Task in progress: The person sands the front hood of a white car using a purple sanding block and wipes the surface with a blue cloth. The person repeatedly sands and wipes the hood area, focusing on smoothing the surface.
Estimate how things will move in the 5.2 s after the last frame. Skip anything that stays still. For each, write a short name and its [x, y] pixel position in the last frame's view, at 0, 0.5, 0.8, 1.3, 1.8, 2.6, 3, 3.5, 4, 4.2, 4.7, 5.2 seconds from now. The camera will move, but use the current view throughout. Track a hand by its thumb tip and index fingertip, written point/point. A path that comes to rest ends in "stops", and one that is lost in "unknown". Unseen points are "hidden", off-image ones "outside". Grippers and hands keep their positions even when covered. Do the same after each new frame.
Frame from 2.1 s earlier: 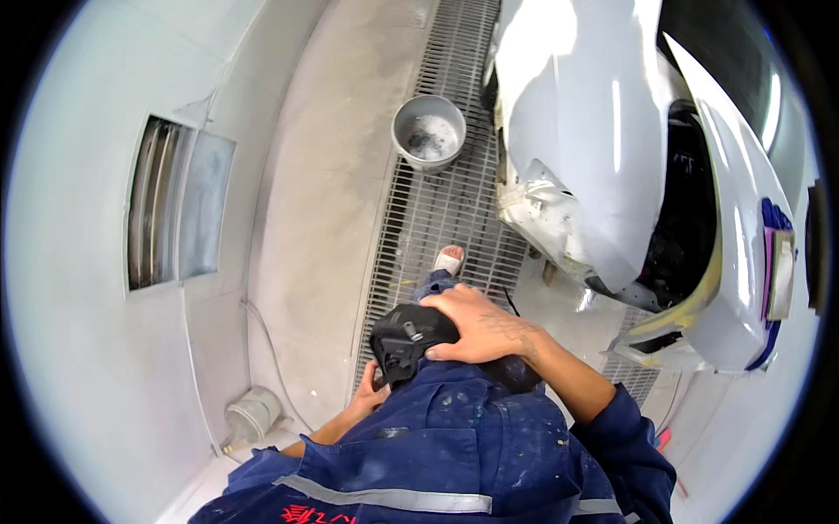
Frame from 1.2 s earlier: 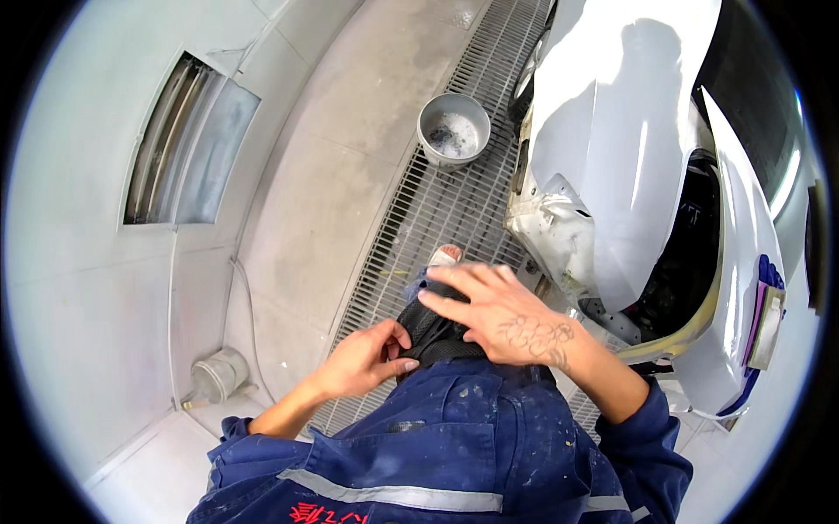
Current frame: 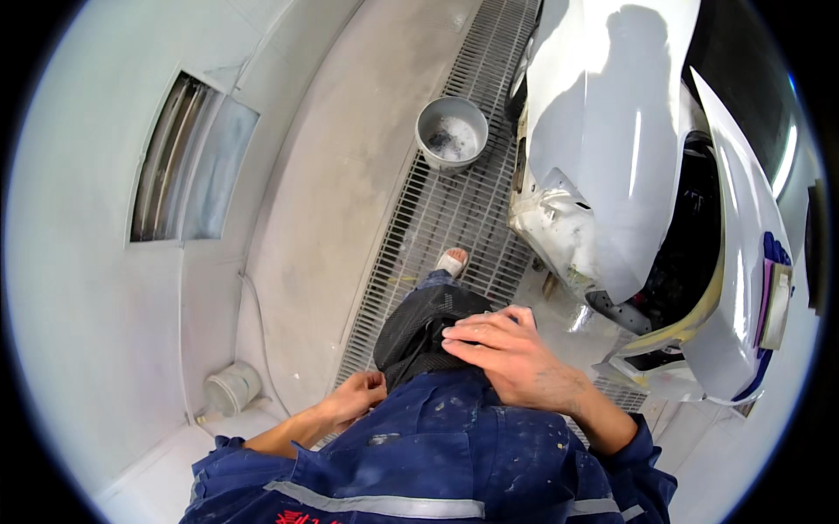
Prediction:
left hand: [386, 390]/[386, 396] [371, 328]/[363, 341] [424, 304]/[415, 316] [399, 353]/[398, 339] [356, 366]/[342, 369] [368, 368]/[357, 363] [386, 369]/[380, 358] [410, 324]/[415, 294] [431, 349]/[438, 310] [422, 356]/[428, 302] [419, 368]/[418, 310] [387, 336]/[403, 324]
right hand: [485, 363]/[450, 348] [497, 334]/[477, 315] [438, 354]/[437, 337] [411, 330]/[419, 325] [370, 341]/[379, 336] [461, 364]/[464, 322] [427, 358]/[436, 313] [477, 340]/[469, 294] [495, 357]/[490, 335] [487, 376]/[481, 342] [482, 397]/[474, 389] [460, 375]/[454, 368]

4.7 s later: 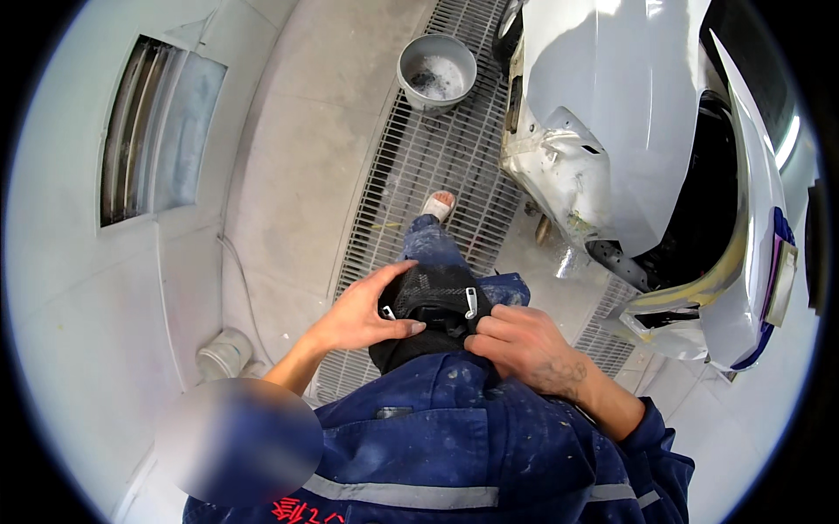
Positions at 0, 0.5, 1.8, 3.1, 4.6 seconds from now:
left hand: [419, 329]/[413, 262] [380, 294]/[395, 278] [396, 343]/[413, 315] [419, 317]/[411, 287] [438, 333]/[424, 293]
right hand: [492, 360]/[484, 352] [468, 336]/[463, 330] [430, 350]/[402, 298] [478, 326]/[465, 277] [491, 309]/[480, 288]

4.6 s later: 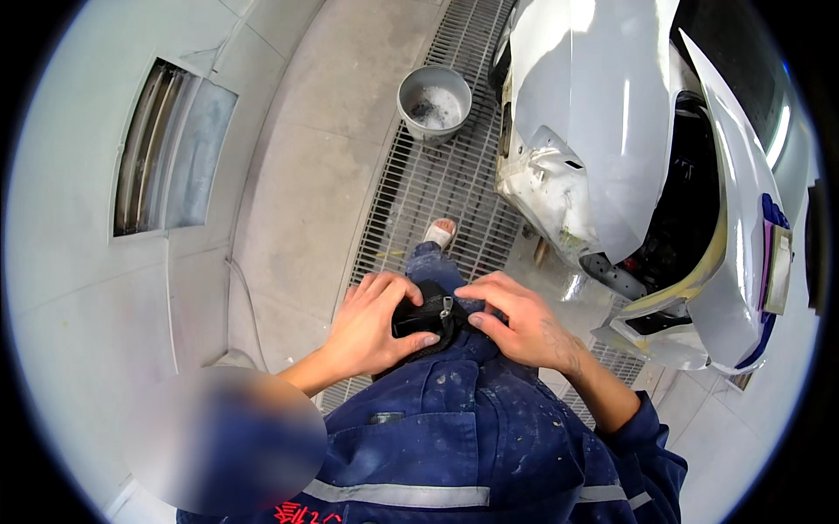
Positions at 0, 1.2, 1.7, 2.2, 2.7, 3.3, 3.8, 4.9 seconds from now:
left hand: [427, 340]/[413, 301] [417, 363]/[409, 356] [372, 315]/[370, 295] [447, 293]/[460, 303] [402, 339]/[412, 295] [356, 379]/[364, 352] [334, 337]/[352, 320] [365, 301]/[364, 294]
right hand: [475, 315]/[465, 294] [442, 306]/[463, 308] [437, 303]/[463, 319] [364, 342]/[367, 339] [508, 342]/[500, 339] [345, 296]/[338, 288] [523, 376]/[521, 364] [490, 409]/[490, 399]

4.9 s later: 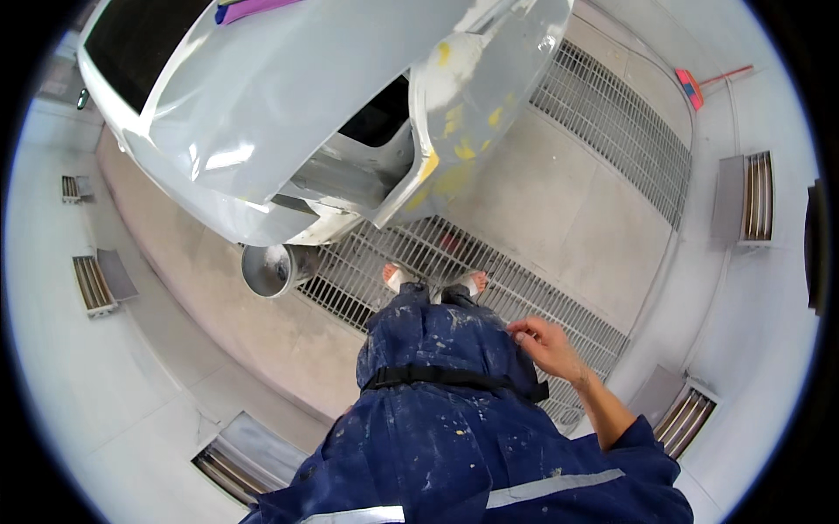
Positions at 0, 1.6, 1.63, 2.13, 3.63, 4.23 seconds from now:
left hand: [363, 414]/[362, 411] [380, 369]/[370, 365] [381, 368]/[370, 364] [387, 356]/[379, 359] [355, 417]/[353, 414] [266, 243]/[278, 219]
right hand: [519, 336]/[510, 330] [466, 292]/[458, 289] [467, 291]/[459, 289] [494, 287]/[489, 283] [501, 390]/[500, 392] [337, 63]/outside

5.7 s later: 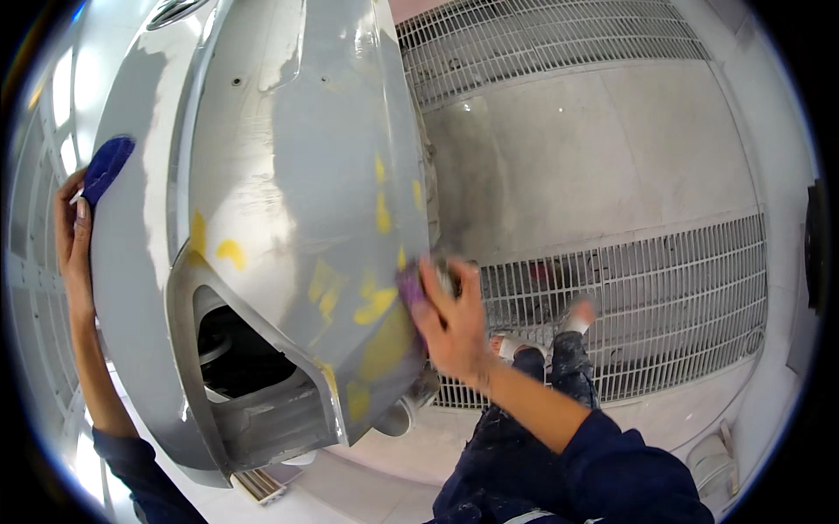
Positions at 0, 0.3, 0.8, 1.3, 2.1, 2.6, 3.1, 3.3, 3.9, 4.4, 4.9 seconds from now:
purple sanding block: [423, 286] [425, 265] [433, 235] [434, 157] [440, 211] [454, 260] [417, 155] [436, 200] [433, 163] [430, 135] [451, 213]
blue cloth: [105, 168] [153, 241] [152, 248] [101, 305] [88, 331] [92, 323] [131, 264] [184, 204] [112, 293] [106, 303] [185, 228]
left hand: [93, 205]/[90, 173] [108, 241]/[120, 239] [166, 274]/[159, 215] [93, 324]/[85, 298] [128, 342]/[107, 314] [127, 322]/[107, 287] [130, 297]/[96, 254] [170, 240]/[139, 235] [196, 242]/[163, 212] [199, 257]/[175, 207] [204, 309]/[178, 269]
right hand: [421, 297]/[428, 254] [422, 247]/[434, 208] [429, 212]/[439, 185] [429, 154]/[442, 130] [432, 189]/[443, 156] [444, 237]/[453, 202] [427, 197]/[396, 165] [448, 212]/[410, 188] [460, 218]/[424, 199] [460, 172]/[418, 153] [434, 229]/[417, 177]

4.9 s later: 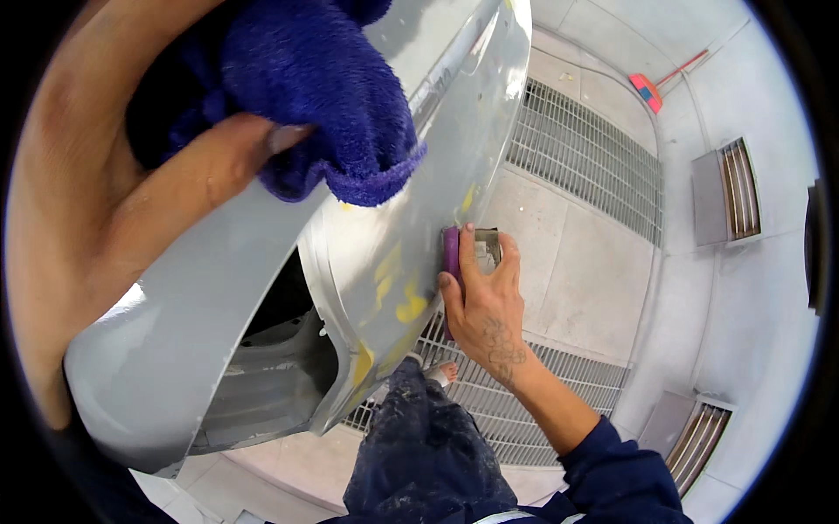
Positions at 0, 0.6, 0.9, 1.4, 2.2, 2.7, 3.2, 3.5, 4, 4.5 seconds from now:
purple sanding block: [465, 258] [465, 230] [494, 216] [491, 196] [460, 184] [444, 241] [444, 220] [461, 184] [436, 235] [452, 186]
blue cloth: [295, 98] [385, 156] [420, 205] [412, 201] [369, 197] [358, 192] [317, 166] [340, 176] [346, 179] [317, 159]
left hand: [254, 226]/[284, 152] [276, 262]/[299, 186] [300, 265]/[324, 191] [306, 271]/[335, 199] [326, 270]/[362, 194] [316, 250]/[348, 170] [301, 230]/[329, 142] [305, 232]/[333, 143] [306, 228]/[337, 136] [311, 214]/[344, 117]
right hand: [451, 263]/[469, 218] [458, 196]/[486, 170] [453, 222]/[475, 193] [453, 197]/[483, 172] [448, 188]/[477, 169] [432, 249]/[451, 221] [436, 219]/[458, 193] [448, 191]/[474, 171] [424, 226]/[453, 199] [451, 195]/[488, 179]

